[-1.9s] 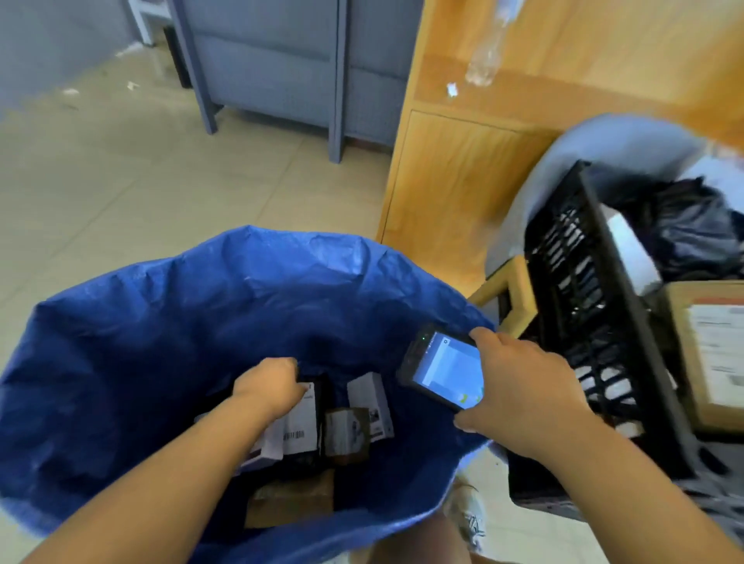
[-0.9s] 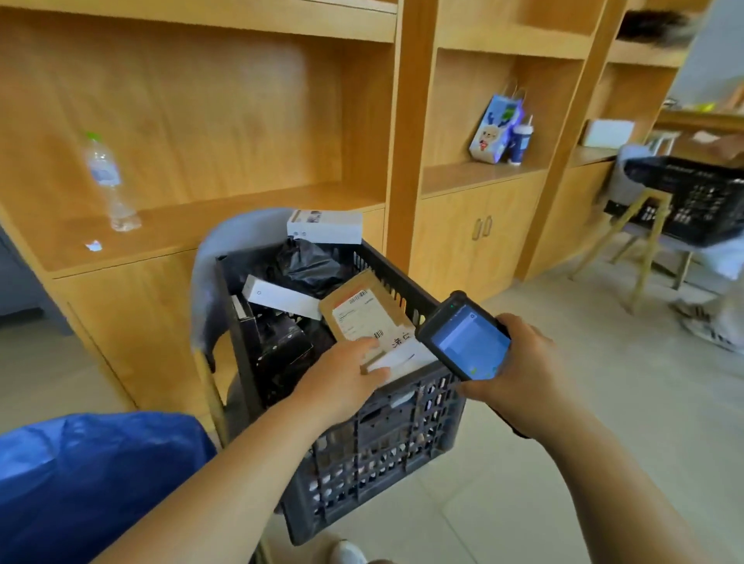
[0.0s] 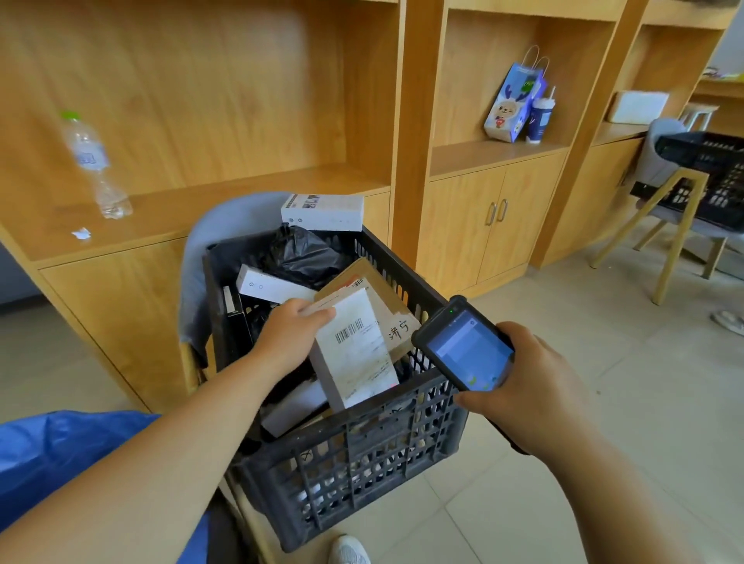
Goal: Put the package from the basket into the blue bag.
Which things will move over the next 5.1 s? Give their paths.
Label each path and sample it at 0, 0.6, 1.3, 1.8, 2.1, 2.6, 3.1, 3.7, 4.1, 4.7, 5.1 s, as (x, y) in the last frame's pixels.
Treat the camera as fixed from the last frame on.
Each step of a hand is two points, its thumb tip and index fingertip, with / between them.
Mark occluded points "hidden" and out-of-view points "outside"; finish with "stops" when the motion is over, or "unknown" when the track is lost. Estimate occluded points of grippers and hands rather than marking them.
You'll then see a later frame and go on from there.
black handheld scanner: (467, 348) (444, 356) (396, 347) (320, 370) (231, 410) outside (58, 557) (59, 562) (62, 518) (242, 369) (410, 300)
white box with red-marked label: (352, 347) (356, 364) (245, 311) (143, 336) (46, 409) outside outside outside outside stops
left hand: (330, 305)/(321, 306) (362, 382)/(328, 340) (239, 311)/(213, 281) (137, 337)/(103, 294) (25, 407)/(0, 366) outside outside outside outside (112, 445)/(105, 447) (319, 342)/(310, 346)
right hand: (456, 396)/(487, 336) (433, 398)/(465, 333) (387, 403)/(420, 333) (309, 448)/(349, 323) (220, 496)/(259, 365) outside/(53, 495) outside/(77, 521) outside/(73, 535) (73, 556)/(84, 483) (235, 430)/(254, 331) (402, 339)/(431, 289)

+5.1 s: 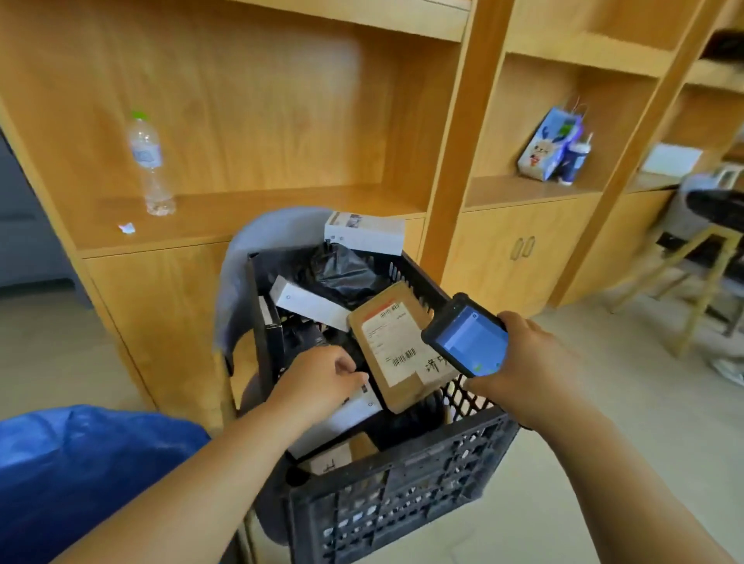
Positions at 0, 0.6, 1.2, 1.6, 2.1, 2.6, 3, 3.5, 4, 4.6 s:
black handheld scanner: (470, 338) (472, 335) (484, 327) (462, 340) (410, 398) (296, 440) (81, 557) outside (122, 529) (103, 489)
brown cardboard box: (398, 343) (401, 343) (405, 318) (317, 270) (215, 277) (125, 438) outside outside outside outside
left hand: (367, 369)/(357, 372) (404, 373)/(385, 377) (387, 343)/(392, 338) (320, 327)/(296, 301) (233, 346)/(188, 309) (66, 438)/(86, 436) outside outside outside outside
right hand: (459, 378)/(491, 329) (460, 356)/(495, 340) (470, 352)/(502, 336) (449, 385)/(482, 331) (406, 461)/(436, 360) (282, 529)/(321, 392) outside/(113, 494) outside/(85, 540) outside/(144, 505) (97, 541)/(135, 454)

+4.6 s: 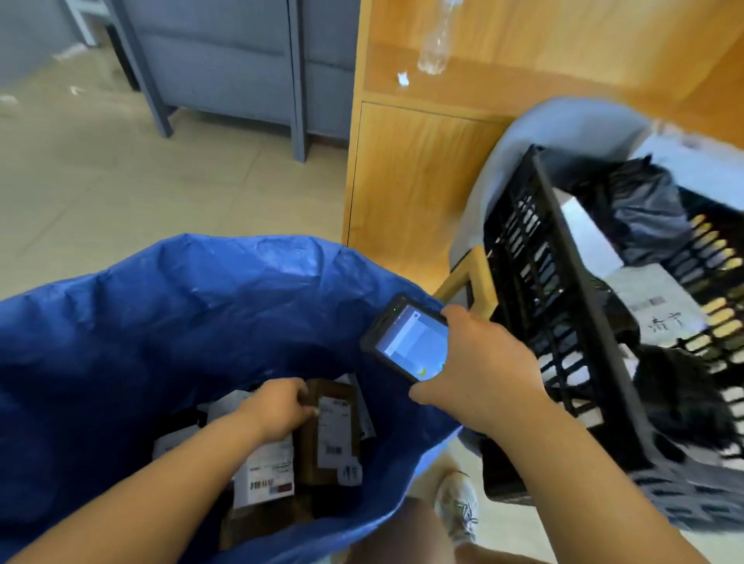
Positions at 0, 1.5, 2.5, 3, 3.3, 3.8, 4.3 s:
black handheld scanner: (412, 341) outside outside outside outside outside outside
slim black and green box: hidden (539, 217) (646, 230) (652, 316) (637, 317) (594, 308) (476, 310)
left hand: (318, 406)/(308, 402) (560, 270)/(551, 248) (630, 243)/(632, 238) (594, 362)/(614, 337) (622, 337)/(608, 341) (576, 322)/(581, 334) (482, 413)/(482, 359)
right hand: (409, 386)/(437, 321) outside outside outside outside outside outside

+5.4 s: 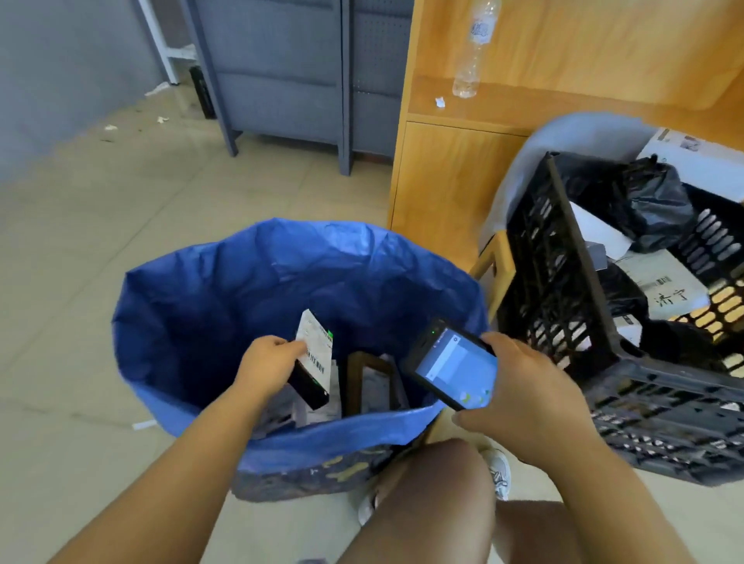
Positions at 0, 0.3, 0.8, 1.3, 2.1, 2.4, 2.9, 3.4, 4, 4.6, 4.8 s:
black handheld scanner: (455, 367) (388, 361) (396, 361) (581, 298) outside outside outside outside outside (588, 372) (536, 386)
slim black and green box: (312, 358) (285, 371) (289, 366) hidden hidden hidden hidden hidden hidden hidden hidden
white box with black print: (694, 163) (694, 163) (694, 163) (694, 163) (694, 163) (694, 163) (699, 162) (716, 151) (701, 183) (433, 266) (383, 279)
left hand: (301, 347)/(297, 361) (273, 372)/(271, 377) (287, 372)/(283, 375) (423, 289)/(411, 286) (630, 263)/(619, 241) (664, 217)/(651, 201) (704, 191)/(738, 144) (719, 162)/(735, 128) (737, 136)/(723, 131) (432, 260)/(415, 232) (382, 276)/(360, 252)
right hand: (452, 415)/(472, 336) (394, 396)/(408, 343) (402, 397)/(414, 340) (574, 355)/(615, 274) outside outside outside outside outside (585, 424)/(615, 344) (538, 437)/(564, 363)

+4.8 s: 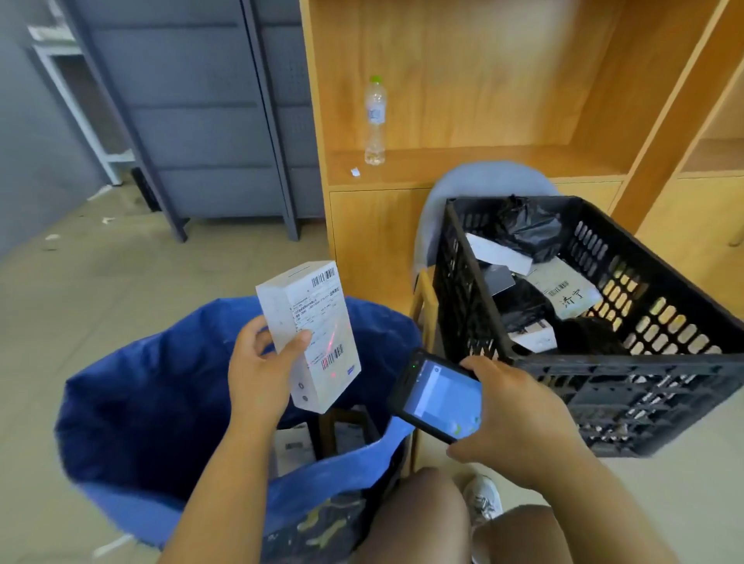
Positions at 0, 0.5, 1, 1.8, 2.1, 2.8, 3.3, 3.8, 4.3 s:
black handheld scanner: (441, 399) (408, 404) (377, 368) (386, 355) (402, 329) (667, 248) (631, 251) (647, 260) (702, 272)
white box with black print: (309, 336) (284, 371) (290, 423) (368, 430) stops
wide black box with green stripe: (496, 280) (496, 280) (496, 280) (496, 280) (496, 280) (496, 280) (496, 280) (499, 269) (557, 240)
left hand: (306, 333)/(284, 317) (276, 353)/(260, 345) (299, 404)/(276, 396) (318, 429)/(313, 430) (323, 390)/(317, 389) (517, 272)/(510, 270) (509, 294)/(508, 266) (525, 255)/(511, 248) (521, 223)/(520, 224)
right hand: (448, 442)/(459, 374) (413, 446)/(419, 372) (380, 397)/(391, 351) (392, 380)/(402, 344) (409, 360)/(422, 317) (639, 270)/(678, 266) (610, 270)/(653, 256) (623, 280)/(673, 264) (672, 298)/(731, 275)

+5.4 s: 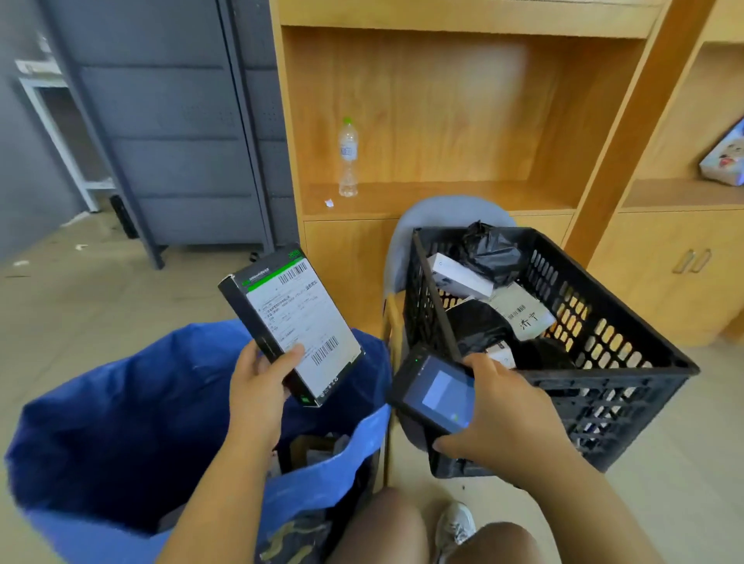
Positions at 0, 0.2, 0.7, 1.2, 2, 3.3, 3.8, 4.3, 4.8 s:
black handheld scanner: (436, 393) (404, 417) (385, 412) (341, 403) (346, 393) (570, 301) (571, 273) (569, 272) (600, 279)
wide black box with green stripe: (292, 326) (261, 342) (246, 346) (231, 416) (285, 472) hidden hidden hidden hidden
black plastic-wrapped package: (488, 251) (488, 251) (488, 251) (488, 251) (488, 251) (488, 251) (488, 251) (495, 252) (493, 233)
left hand: (298, 350)/(288, 333) (269, 369)/(255, 352) (255, 372)/(238, 355) (236, 415)/(225, 418) (269, 485)/(268, 489) (470, 299)/(467, 299) (480, 270)/(489, 232) (480, 264)/(495, 222) (480, 228)/(476, 226)
right hand: (431, 439)/(457, 364) (406, 465)/(423, 388) (384, 456)/(402, 378) (336, 440)/(354, 371) (346, 418)/(360, 377) (552, 328)/(592, 290) (566, 290)/(589, 265) (564, 290)/(588, 268) (582, 303)/(623, 272)

